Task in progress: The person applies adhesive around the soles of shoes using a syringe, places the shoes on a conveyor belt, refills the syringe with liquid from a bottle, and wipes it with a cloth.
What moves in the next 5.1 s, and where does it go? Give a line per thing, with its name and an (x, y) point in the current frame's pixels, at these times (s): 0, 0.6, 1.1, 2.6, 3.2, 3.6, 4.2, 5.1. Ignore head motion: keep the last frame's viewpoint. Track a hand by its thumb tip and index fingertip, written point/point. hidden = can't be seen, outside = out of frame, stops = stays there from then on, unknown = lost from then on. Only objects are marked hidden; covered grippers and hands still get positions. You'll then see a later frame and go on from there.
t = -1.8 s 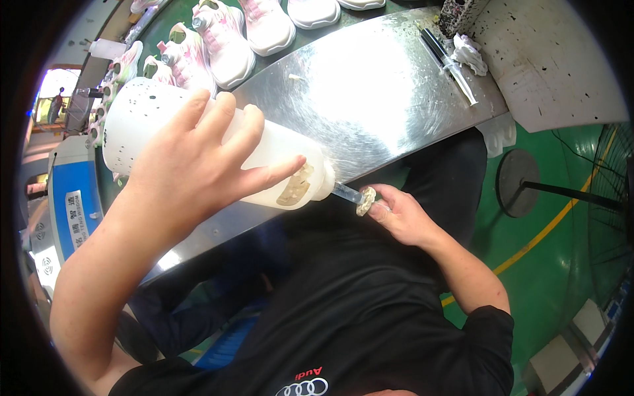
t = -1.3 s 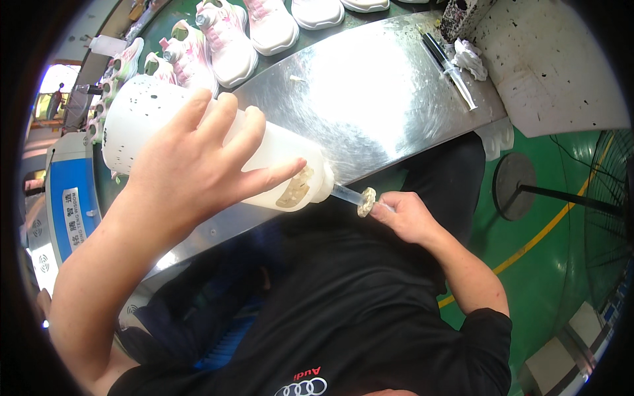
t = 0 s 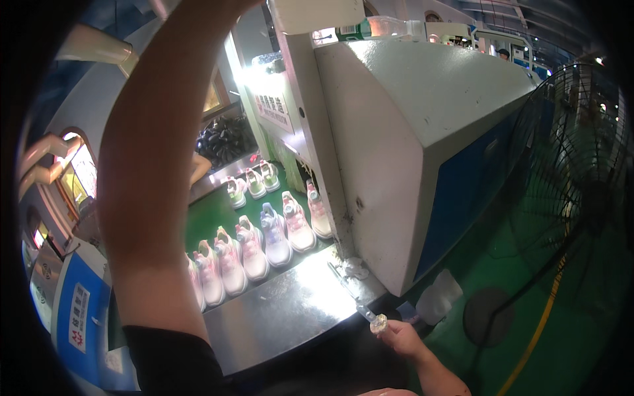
clear syringe with taped grip: (373, 319) (370, 327) (314, 326) (292, 342) (290, 356) (288, 355) (235, 317) (233, 328)
crumpled white cloth: (354, 268) (354, 268) (354, 268) (294, 327) (295, 346) (296, 351) (345, 282) (349, 274)
left hand: outside outside (309, 324)/(322, 314) (292, 342)/(299, 342) (284, 357)/(290, 355) (284, 359)/(285, 351) (236, 321)/(239, 315) (234, 330)/(235, 324)
right hand: (379, 327)/(373, 334) (374, 334)/(371, 342) (325, 339)/(322, 347) (296, 335)/(294, 330) (298, 348)/(281, 342) (296, 342)/(280, 334) (344, 269)/(344, 253) (266, 303)/(268, 302)

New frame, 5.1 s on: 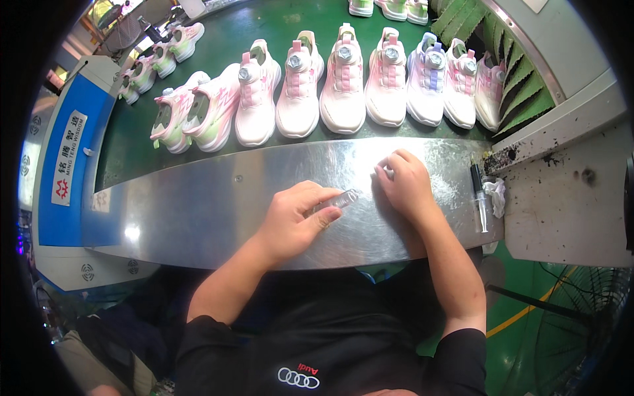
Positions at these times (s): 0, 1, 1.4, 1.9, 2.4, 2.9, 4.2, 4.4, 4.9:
clear syringe with taped grip: (332, 203) (359, 232) (367, 234) (374, 212) (375, 204) (426, 192) (470, 195) (475, 200) (482, 208)
small syringe needle tip: (386, 170) (399, 235) (400, 237) (404, 156) (410, 151) (493, 145) (537, 173) (549, 184) (562, 199)
pink and green sneaker: (213, 111) (213, 111) (213, 111) (213, 111) (213, 111) (213, 111) (221, 201) (224, 195) (220, 189)
left hand: (337, 211)/(336, 197) (358, 241)/(365, 222) (368, 242)/(374, 227) (370, 179)/(403, 192) (364, 177)/(403, 180) (290, 160)/(309, 148) (208, 257)/(178, 206) (169, 184)/(164, 166) (189, 143)/(195, 153)
right hand: (380, 169)/(383, 167) (405, 237)/(409, 233) (407, 241)/(408, 236) (347, 273)/(353, 216) (347, 264)/(360, 221) (393, 231)/(415, 206) (442, 211)/(461, 210) (452, 213)/(463, 214) (459, 218)/(473, 223)

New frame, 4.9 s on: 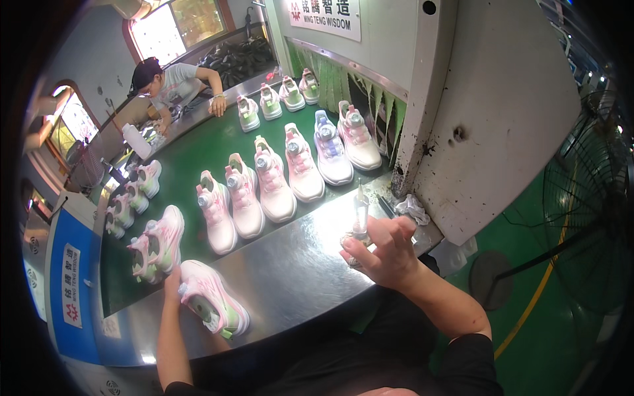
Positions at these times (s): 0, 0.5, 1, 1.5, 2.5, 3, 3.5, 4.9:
clear syringe with taped grip: (359, 228) (371, 249) (371, 269) (380, 264) (301, 282) (304, 281) (316, 281) (347, 311)
small syringe needle tip: (360, 189) (358, 209) (354, 237) (351, 241) (264, 273) (268, 269) (276, 266) (308, 299)
pink and green sneaker: (212, 298) (217, 296) (254, 284) (256, 281) (250, 293) (246, 292) (244, 284) (255, 286)
left hand: (176, 266)/(183, 274) (179, 258)/(184, 247) (201, 255)/(225, 242) (222, 269)/(223, 247) (256, 305)/(241, 259) (250, 301)/(235, 258) (232, 285)/(226, 249) (207, 249)/(224, 239)
right hand: (353, 243)/(345, 241) (361, 300)/(369, 238) (376, 314)/(364, 260) (403, 313)/(385, 254) (376, 295)/(293, 271) (382, 292)/(295, 268) (390, 301)/(314, 271) (409, 328)/(347, 304)

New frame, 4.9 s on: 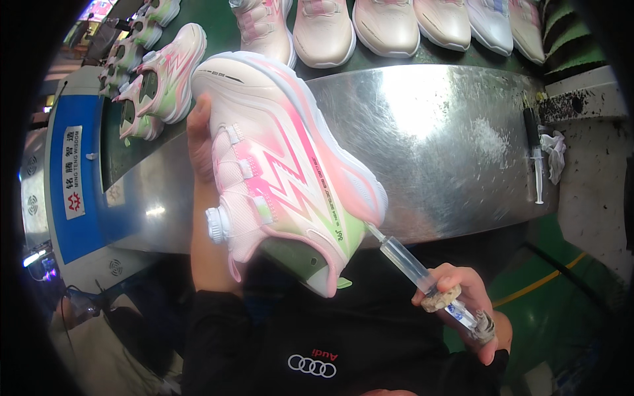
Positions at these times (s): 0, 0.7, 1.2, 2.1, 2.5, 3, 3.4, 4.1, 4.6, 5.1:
clear syringe with taped grip: (431, 287) (406, 265) (393, 276) (449, 373) (464, 367) (445, 351) (432, 343) (491, 291) (471, 174) (464, 178)
small syringe needle tip: (374, 231) (367, 201) (358, 207) (424, 307) (462, 291) (466, 281) (460, 282) (534, 218) (493, 113) (486, 118)
pink and green sneaker: (282, 173) (281, 187) (294, 217) (335, 235) (365, 237) (372, 227) (366, 213) (335, 230) (197, 112) (236, 26)
left hand: (198, 99)/(239, 76) (189, 185)/(206, 164) (229, 278)/(238, 230) (367, 298)/(395, 267) (396, 280)/(419, 251) (413, 264)/(437, 241) (411, 259)/(445, 227) (354, 288)/(383, 249) (187, 183)/(198, 153) (227, 73)/(235, 79)
right hand: (490, 366)/(439, 279) (432, 359)/(405, 254) (414, 377)/(396, 265) outside/(450, 375) outside/(466, 375) outside/(437, 368) (385, 380)/(423, 359) (432, 329)/(503, 292) (424, 224)/(475, 162) (416, 228)/(464, 171)

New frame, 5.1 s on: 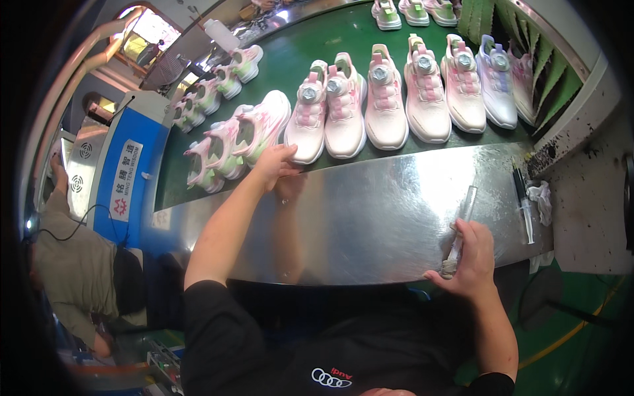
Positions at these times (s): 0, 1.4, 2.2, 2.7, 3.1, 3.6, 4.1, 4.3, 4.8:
clear syringe with taped grip: (461, 228) (480, 248) (496, 260) (443, 292) (428, 292) (431, 293) (437, 288) (437, 290) (434, 312)
small syringe needle tip: (474, 181) hidden (463, 201) (383, 239) (369, 240) (374, 231) (390, 231) (391, 236) (395, 268)
pink and green sneaker: (262, 127) (275, 221) (341, 228) (294, 246) (283, 250) (278, 245) (308, 227) (321, 222) (337, 221)
left hand: (295, 147)/(298, 152) (252, 245)/(234, 215) (330, 188)/(342, 153) (337, 255)/(340, 192) (338, 274)/(346, 207) (335, 260)/(333, 197) (316, 220)/(324, 168) (308, 206)/(330, 173) (293, 182)/(327, 173)
right hand: (428, 271)/(458, 221) (457, 293)/(486, 226) (530, 346)/(503, 232) (541, 380)/(449, 281) (531, 374)/(429, 278) (524, 389)/(438, 281) (507, 374)/(446, 272) (498, 371)/(443, 276) (484, 382)/(437, 300)

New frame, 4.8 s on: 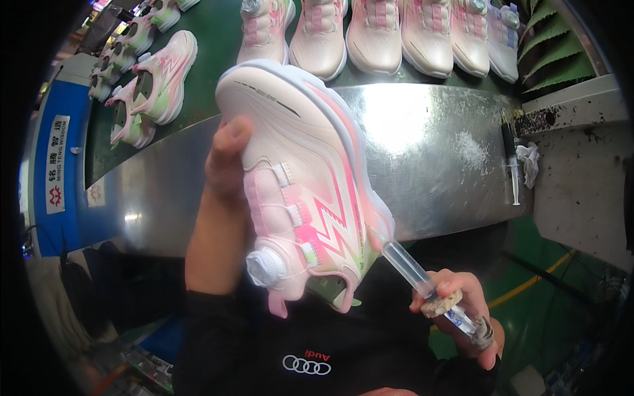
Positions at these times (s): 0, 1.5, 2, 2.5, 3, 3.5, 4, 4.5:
clear syringe with taped grip: (433, 295) (395, 284) (397, 292) (421, 339) (471, 367) (460, 358) (439, 341) (432, 331)
small syringe needle tip: (376, 237) (363, 223) (367, 227) (384, 279) (450, 301) (465, 284) (461, 278) (457, 271)
pink and green sneaker: (302, 183) (262, 208) (292, 229) (315, 226) (354, 224) (373, 225) (383, 204) (379, 191)
left hand: (223, 121)/(274, 104) (182, 203)/(199, 195) (253, 305)/(260, 250) (315, 311)/(348, 267) (388, 292)/(409, 240) (411, 269)/(425, 235) (418, 255)/(442, 233) (419, 249)/(444, 231)
right hand: (492, 371)/(438, 282) (412, 360)/(393, 277) (409, 377)/(397, 287) outside/(418, 330) outside/(474, 368) outside/(460, 366) (397, 385)/(432, 352) (389, 371)/(427, 340)

